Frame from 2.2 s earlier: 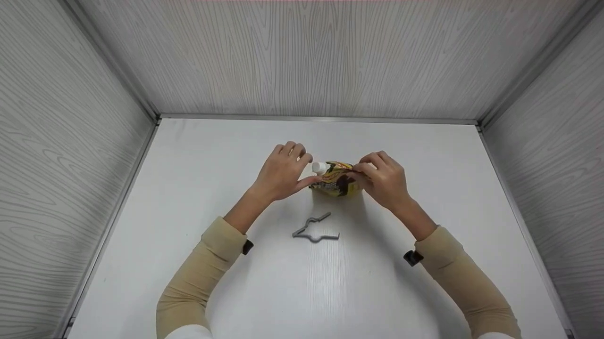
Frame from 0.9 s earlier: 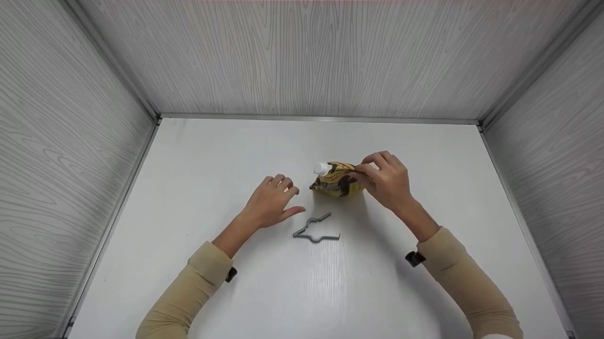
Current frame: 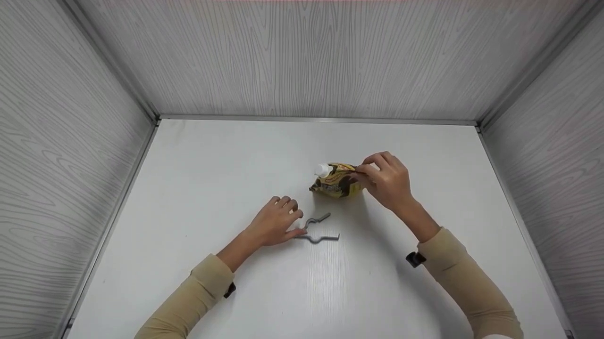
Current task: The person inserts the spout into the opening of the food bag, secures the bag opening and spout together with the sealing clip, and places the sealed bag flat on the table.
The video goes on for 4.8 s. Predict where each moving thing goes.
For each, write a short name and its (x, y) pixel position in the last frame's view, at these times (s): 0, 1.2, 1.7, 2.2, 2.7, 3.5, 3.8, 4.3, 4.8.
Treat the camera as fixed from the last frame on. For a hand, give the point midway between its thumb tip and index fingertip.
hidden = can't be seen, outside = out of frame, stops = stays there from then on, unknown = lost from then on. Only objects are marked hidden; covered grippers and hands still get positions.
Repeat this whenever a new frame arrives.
left hand: (299, 219) (302, 232) (303, 233) (303, 232) (303, 230) (300, 230) stops

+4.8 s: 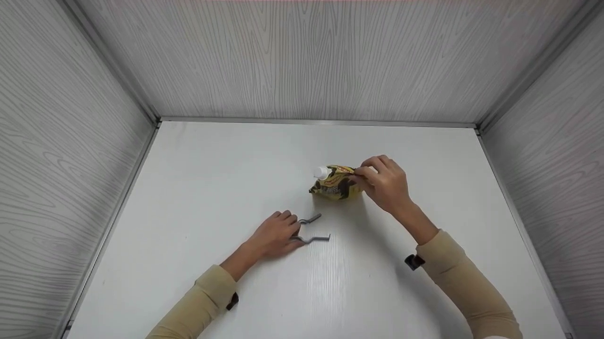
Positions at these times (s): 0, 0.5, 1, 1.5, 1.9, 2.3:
gray sealing clip: (305, 230) (304, 229) (302, 224) (302, 217) (301, 212) (300, 207)
left hand: (296, 233) (295, 232) (293, 226) (292, 220) (291, 215) (290, 211)

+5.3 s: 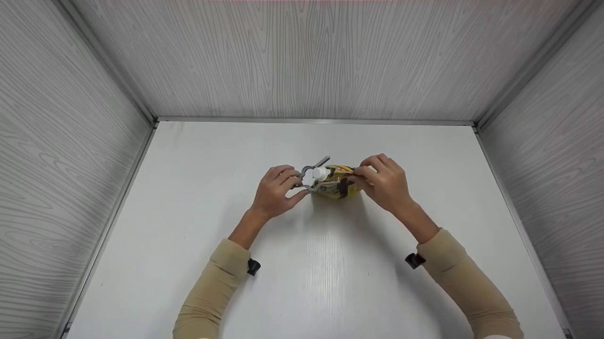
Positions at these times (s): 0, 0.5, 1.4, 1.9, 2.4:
gray sealing clip: (312, 177) (316, 175) (322, 174) stops

